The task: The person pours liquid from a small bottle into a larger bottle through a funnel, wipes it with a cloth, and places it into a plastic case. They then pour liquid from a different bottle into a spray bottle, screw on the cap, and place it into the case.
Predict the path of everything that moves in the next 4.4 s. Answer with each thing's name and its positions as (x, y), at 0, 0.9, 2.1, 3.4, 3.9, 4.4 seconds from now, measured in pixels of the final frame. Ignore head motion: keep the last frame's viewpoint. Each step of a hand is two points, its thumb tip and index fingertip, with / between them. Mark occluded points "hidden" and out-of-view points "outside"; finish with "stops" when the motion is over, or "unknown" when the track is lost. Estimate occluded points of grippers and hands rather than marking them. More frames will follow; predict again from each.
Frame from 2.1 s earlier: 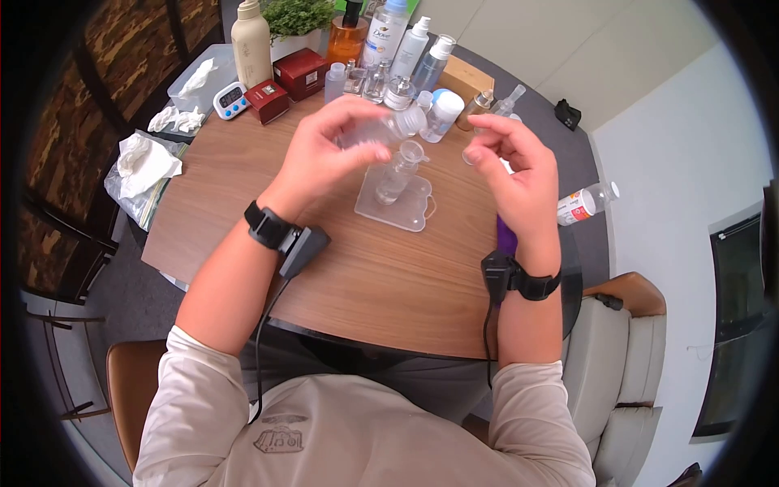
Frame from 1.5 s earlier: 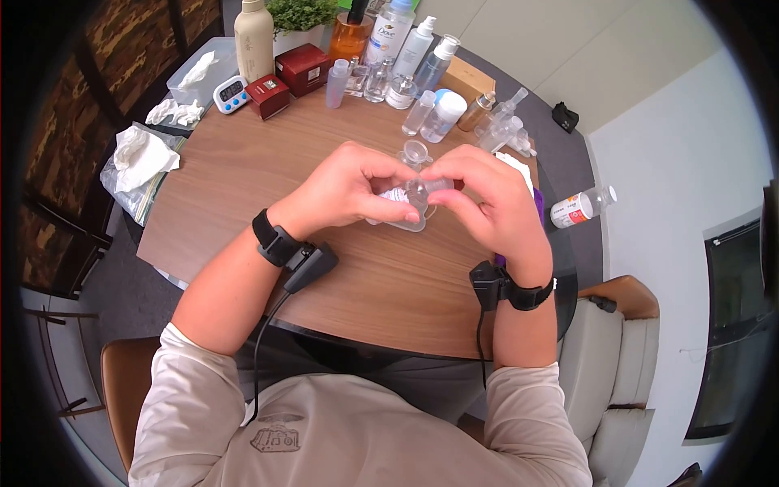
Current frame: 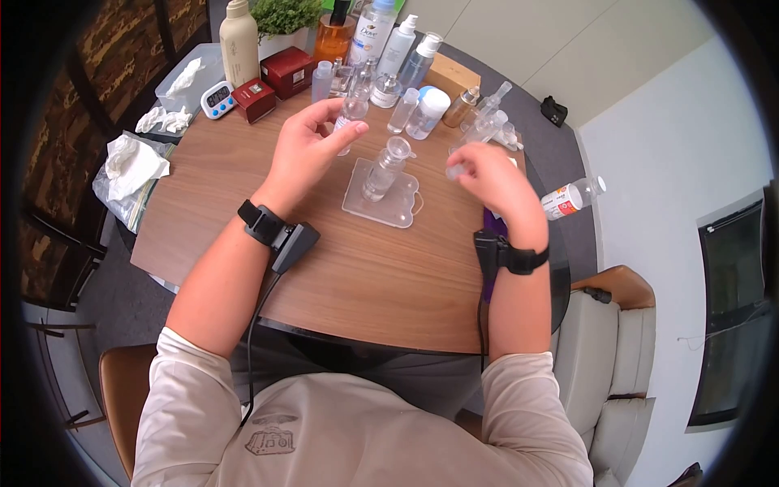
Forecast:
left hand: (364, 127)/(357, 109) (356, 131)/(356, 103) (348, 144)/(365, 116) (343, 136)/(366, 108) stops
right hand: (461, 173)/(454, 164) (408, 166)/(413, 151) (415, 153)/(412, 146) stops

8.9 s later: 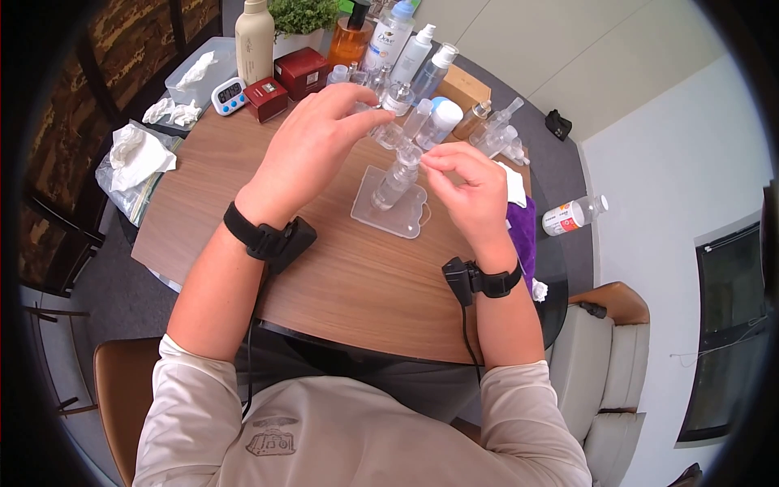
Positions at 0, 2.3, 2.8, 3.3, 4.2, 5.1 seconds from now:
small clear bottle with label: (385, 131) (393, 129) (396, 129) (402, 130) (422, 133) (425, 116)
left hand: (351, 130)/(385, 110) (361, 127)/(395, 111) (363, 126)/(398, 109) (367, 126)/(403, 109) (406, 124)/(444, 118) (438, 136)/(443, 91)

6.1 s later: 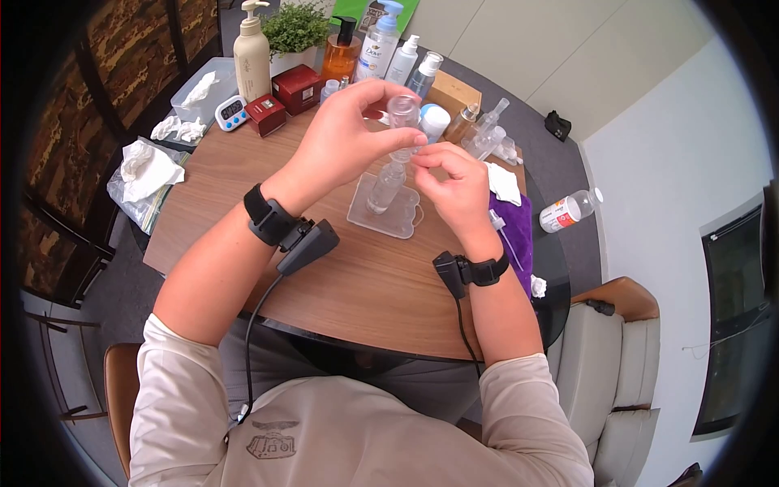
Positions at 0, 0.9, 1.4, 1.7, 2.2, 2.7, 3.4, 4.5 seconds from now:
small clear bottle with label: (403, 116) (401, 118) (404, 116) (415, 129) (414, 125) (415, 130) (418, 134) (395, 105)
left hand: (412, 136)/(412, 91) (416, 136)/(432, 98) (411, 139)/(410, 85) (413, 141)/(418, 97) (414, 147)/(428, 103) (419, 151)/(440, 106) (423, 156)/(444, 116) (407, 122)/(409, 83)

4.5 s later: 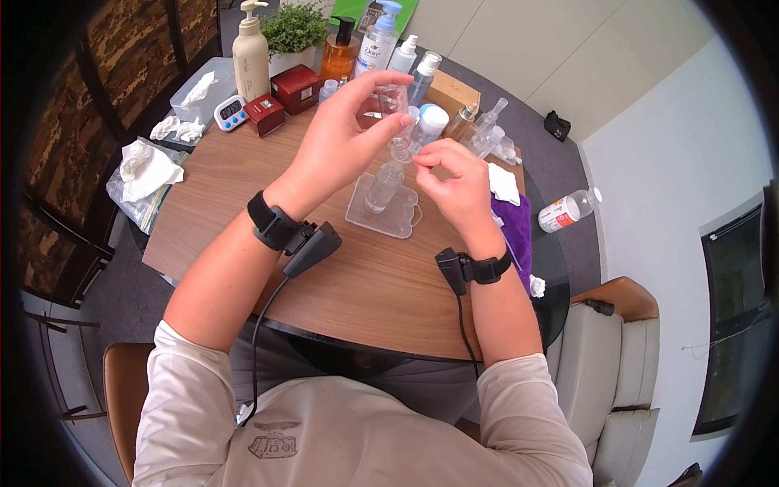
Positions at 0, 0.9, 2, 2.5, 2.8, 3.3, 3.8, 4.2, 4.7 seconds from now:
small clear bottle with label: (393, 105) (387, 111) (343, 127) (354, 145) stops
left hand: (406, 121)/(408, 83) (402, 132)/(403, 98) (345, 139)/(345, 105) (363, 160)/(367, 119) (361, 165)/(363, 126) (359, 166)/(355, 121) (360, 163)/(353, 121) (366, 166)/(354, 119) (368, 167)/(355, 120)

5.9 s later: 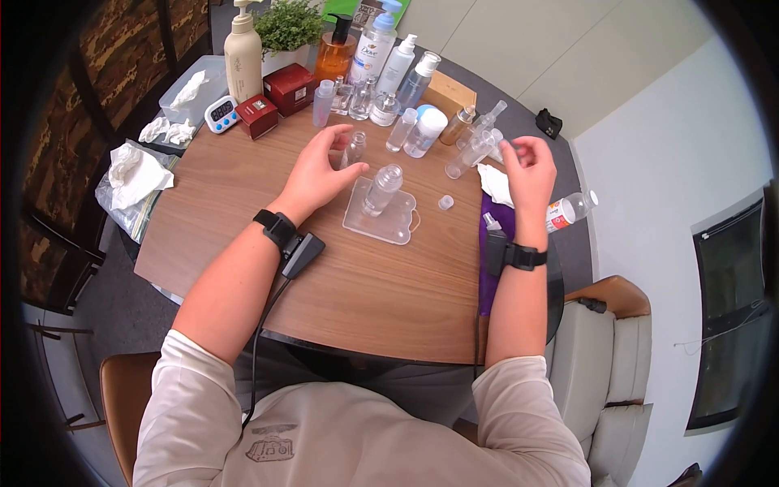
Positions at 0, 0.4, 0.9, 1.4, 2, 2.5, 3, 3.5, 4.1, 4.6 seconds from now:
small clear bottle with label: (353, 151) (355, 146) (364, 141) (363, 140) (338, 116) (319, 131) (326, 128) stops
small translucent bottle cap: (446, 202) (445, 183) (393, 132) (385, 134) (359, 111) (325, 115) (333, 108) stops
spray pump cap with dip tube: (492, 223) (492, 223) (492, 223) (492, 223) (492, 223) (492, 223) (507, 182) (439, 136) (388, 174) (384, 174)
left hand: (363, 167)/(350, 128) (362, 161)/(357, 138) (364, 160)/(371, 123) (364, 159)/(371, 125) (349, 135)/(348, 105) (329, 143)/(318, 121) (370, 187)/(365, 143) (394, 205)/(390, 169) stops
right hand: (497, 153)/(506, 146) (446, 194)/(441, 178) (401, 143)/(391, 127) (392, 142)/(389, 117) (358, 102)/(381, 119) (494, 185)/(506, 186) (500, 188)/(499, 170) (438, 152)/(440, 125) (403, 184)/(373, 160) (389, 184)/(369, 140)

